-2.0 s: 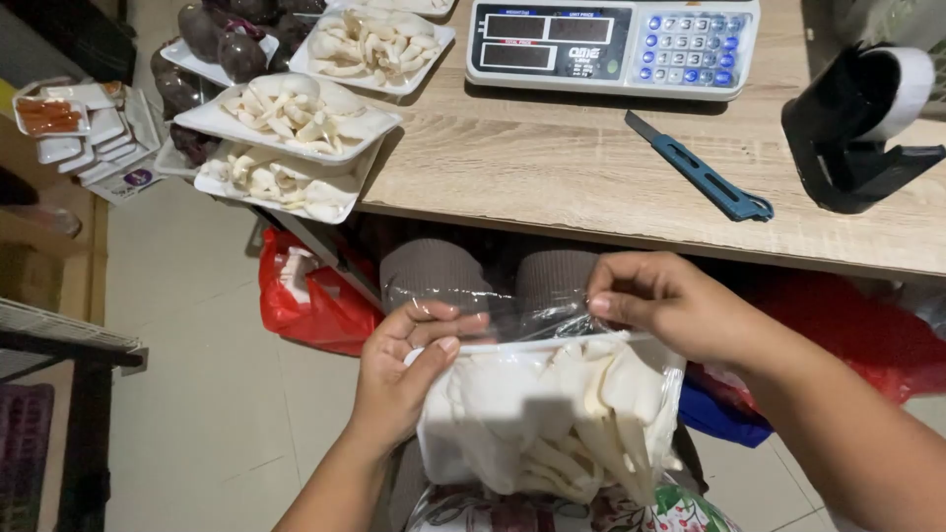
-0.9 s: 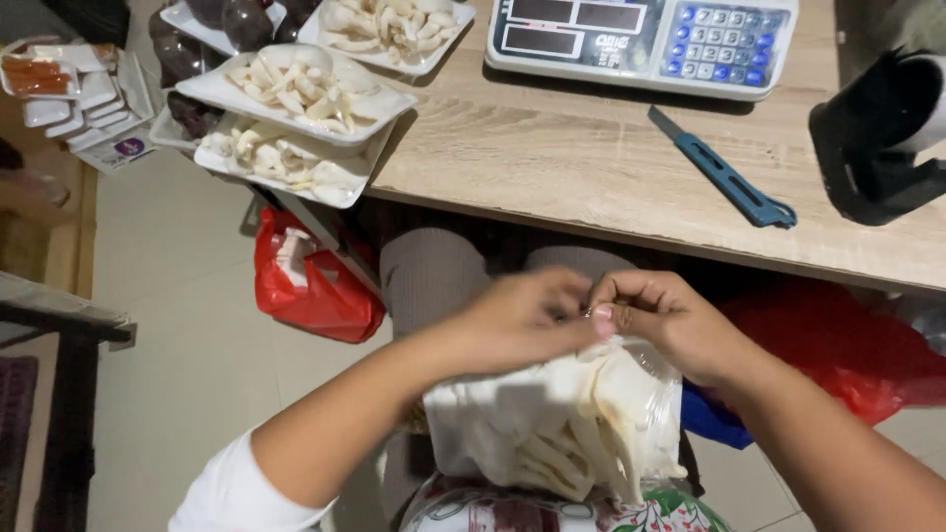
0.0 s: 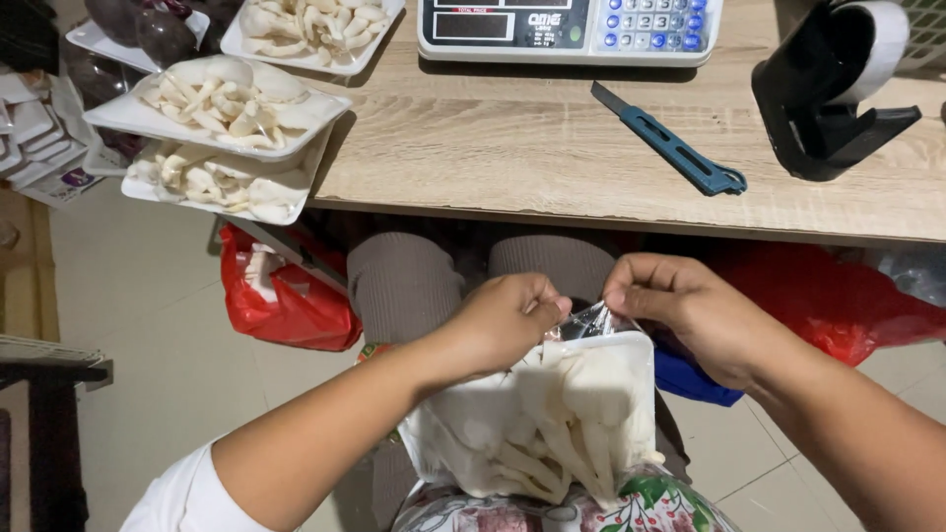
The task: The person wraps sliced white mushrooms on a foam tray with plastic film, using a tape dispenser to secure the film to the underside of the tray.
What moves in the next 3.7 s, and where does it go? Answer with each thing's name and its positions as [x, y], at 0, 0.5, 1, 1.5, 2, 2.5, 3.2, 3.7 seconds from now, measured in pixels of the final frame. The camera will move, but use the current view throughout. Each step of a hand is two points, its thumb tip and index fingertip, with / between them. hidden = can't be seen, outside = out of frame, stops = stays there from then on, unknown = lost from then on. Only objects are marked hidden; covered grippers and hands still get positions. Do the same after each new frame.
left hand: [560, 308]/[562, 319] [555, 309]/[557, 320] [576, 297]/[572, 313] [606, 310]/[600, 319] [609, 314]/[608, 319] [616, 334]/[618, 334] [604, 323]/[611, 317] [607, 342]/[626, 270]
right hand: [608, 295]/[601, 307] [612, 311]/[612, 324] [627, 325]/[616, 344] [634, 328]/[608, 346] [623, 330]/[615, 340] [641, 359]/[636, 349] [613, 330]/[617, 326] [647, 334]/[631, 322]

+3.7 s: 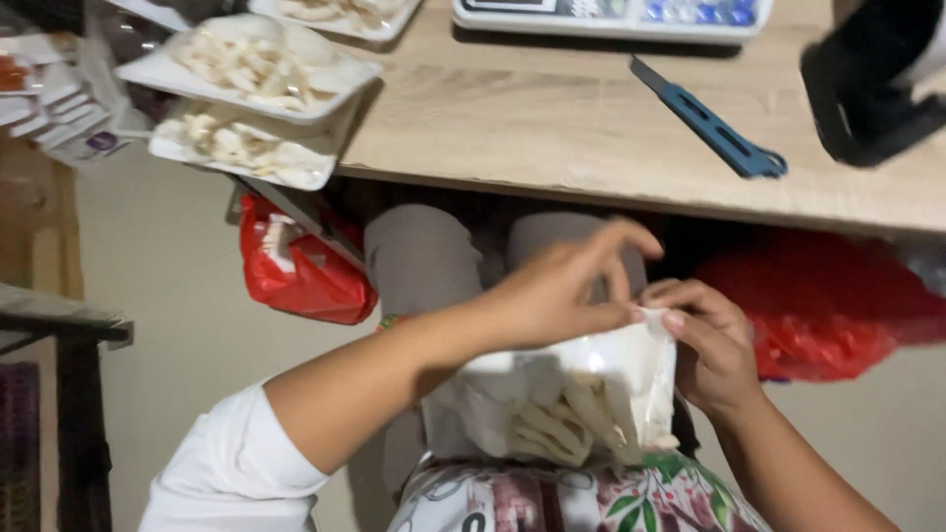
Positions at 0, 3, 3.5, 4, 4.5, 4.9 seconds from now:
film-wrapped foam tray of white mushrooms: [553, 395] [586, 259] [630, 297] [622, 303] [626, 298] [629, 306]
left hand: [634, 321]/[658, 250] [523, 206]/[532, 241] [571, 235]/[577, 273] [564, 242]/[582, 270] [579, 250]/[576, 283] [569, 267]/[565, 300]

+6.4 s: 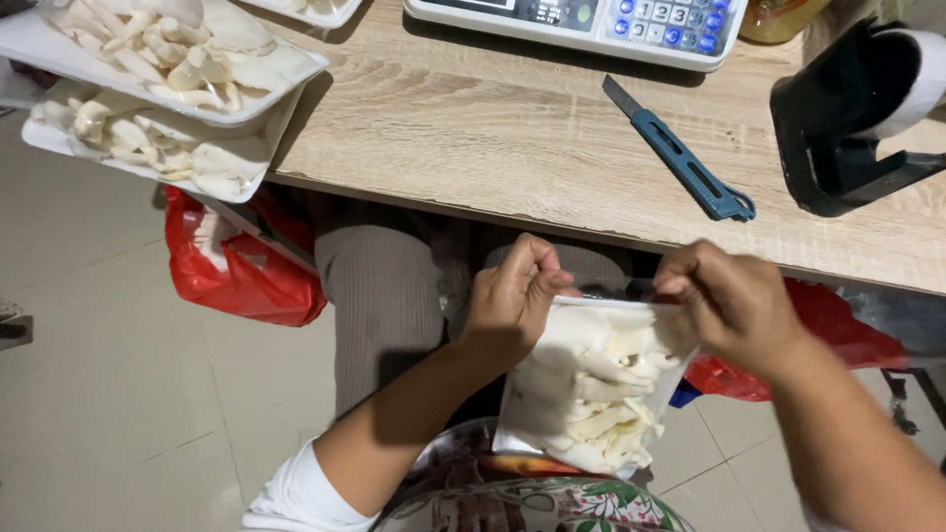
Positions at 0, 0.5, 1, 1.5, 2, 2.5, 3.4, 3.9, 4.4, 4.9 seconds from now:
film-wrapped foam tray of white mushrooms: [590, 381] [595, 383] [604, 396] [603, 393] [612, 398] [549, 315] [611, 369] [605, 376] [598, 375] [588, 395]
left hand: [563, 268]/[553, 281] [556, 272]/[537, 278] [565, 274]/[558, 286] [571, 319]/[583, 324] [574, 328]/[603, 330] [406, 256]/[463, 238] [451, 343]/[455, 337] [579, 304]/[570, 289] [579, 306]/[575, 291] [584, 315]/[576, 304]
right hand: [682, 280]/[670, 288] [620, 294]/[632, 306] [624, 304]/[645, 319] [626, 314]/[618, 329] [634, 335]/[595, 314] [651, 320]/[596, 317] [592, 260]/[584, 288] [609, 230]/[598, 264] [608, 245]/[575, 261] [581, 311]/[577, 333]

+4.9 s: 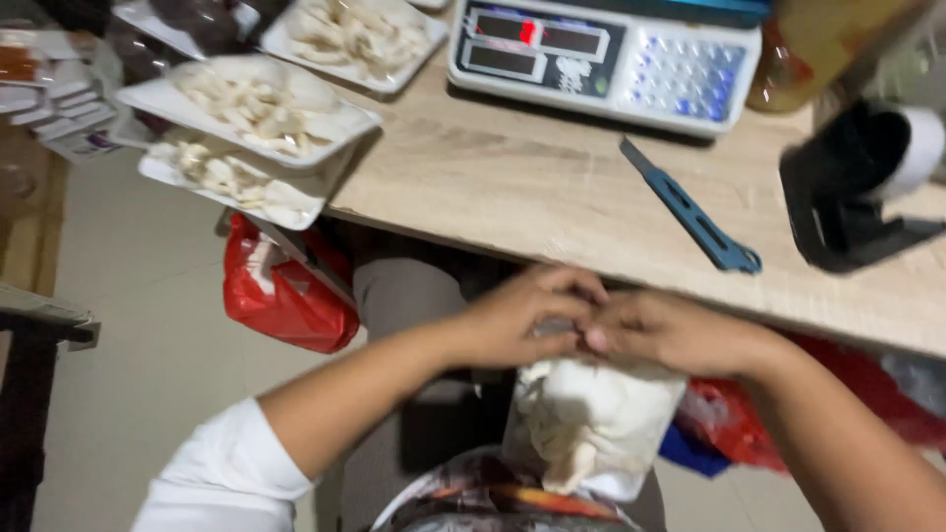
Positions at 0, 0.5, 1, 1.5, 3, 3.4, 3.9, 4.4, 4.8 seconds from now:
film-wrapped foam tray of white mushrooms: [591, 418] [591, 409] [587, 408] [599, 407] [607, 426] [591, 418] [600, 419] [597, 415] [486, 258]
teal utility knife: [690, 211] [690, 211] [690, 211] [690, 211] [690, 211] [690, 211] [690, 211] [690, 211] [673, 195]
left hand: [590, 343]/[584, 333] [583, 337]/[579, 333] [548, 333]/[538, 327] [572, 312]/[562, 312] [592, 331]/[587, 339] [570, 325]/[568, 333] [578, 326]/[599, 326] [544, 321]/[593, 338] [360, 177]/[418, 157]
right hand: [588, 339]/[585, 362] [658, 361]/[659, 367] [655, 340]/[656, 356] [684, 335]/[684, 346] [689, 335]/[685, 350] [669, 356]/[654, 349] [702, 339]/[660, 341] [817, 336]/[698, 336] [673, 254]/[673, 229]

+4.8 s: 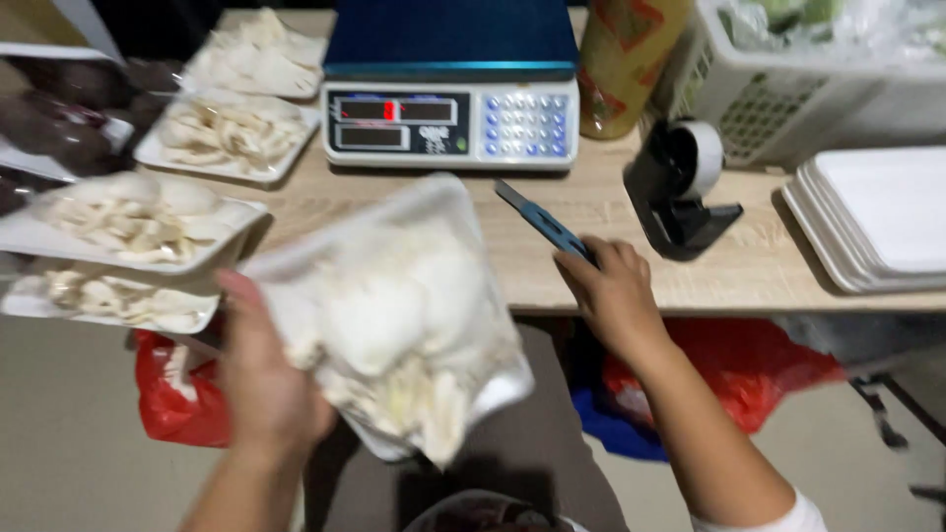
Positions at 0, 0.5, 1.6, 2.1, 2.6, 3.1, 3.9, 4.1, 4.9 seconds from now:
film-wrapped foam tray of white mushrooms: [392, 318] [384, 232] [444, 261] [460, 185] [455, 174] stops
teal utility knife: [547, 225] [615, 218] [624, 218] stops
strip of clear tape: hidden hidden hidden hidden hidden hidden [740, 315] [735, 310] [690, 257]
left hand: [230, 279]/[296, 244] [460, 228]/[449, 173] [335, 162]/[316, 161] [334, 125]/[363, 137] [385, 123]/[330, 135] [704, 238]/[682, 226] [712, 221]/[692, 278] [719, 227]/[714, 254] [712, 183]/[701, 163]
right hand: [562, 274]/[556, 252] [598, 273]/[599, 245] [567, 267]/[561, 251] [556, 191]/[556, 167] [588, 168]/[596, 141] [708, 198]/[701, 205] [758, 381]/[738, 382] [744, 381]/[726, 378] [685, 343]/[684, 320]

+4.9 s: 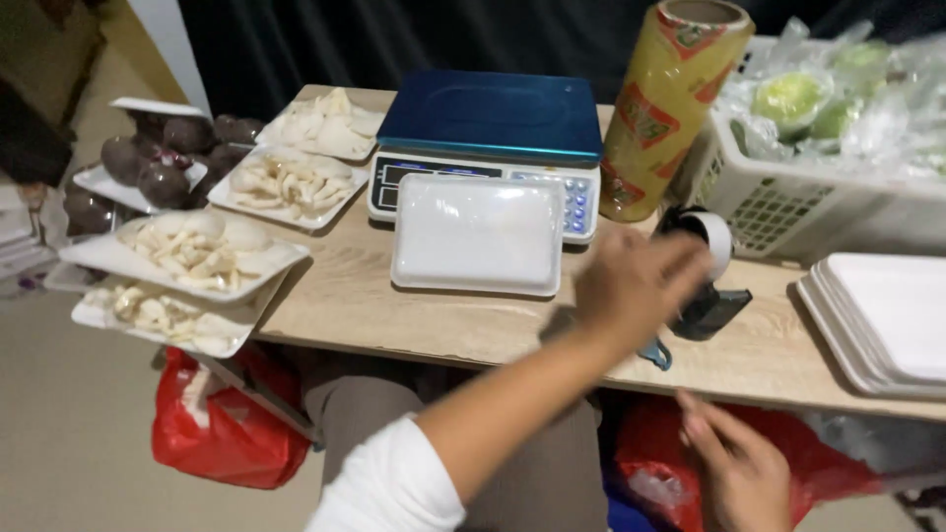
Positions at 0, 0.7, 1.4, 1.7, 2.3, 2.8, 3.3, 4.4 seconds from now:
strip of clear tape: [692, 332] [561, 234] [551, 235] [549, 236] hidden hidden hidden hidden
left hand: [707, 266]/[701, 247] [562, 167]/[559, 166] [547, 179]/[546, 183] [554, 178]/[558, 163] [566, 173]/[570, 155] [709, 310]/[700, 299] [691, 318]/[686, 299] [716, 349]/[733, 360]
right hand: [688, 419]/[689, 395] [575, 287]/[595, 271] [536, 291]/[558, 279] [541, 297]/[562, 282] [705, 270]/[713, 267] [773, 278]/[763, 279] [774, 469]/[760, 470] [716, 422]/[745, 387]

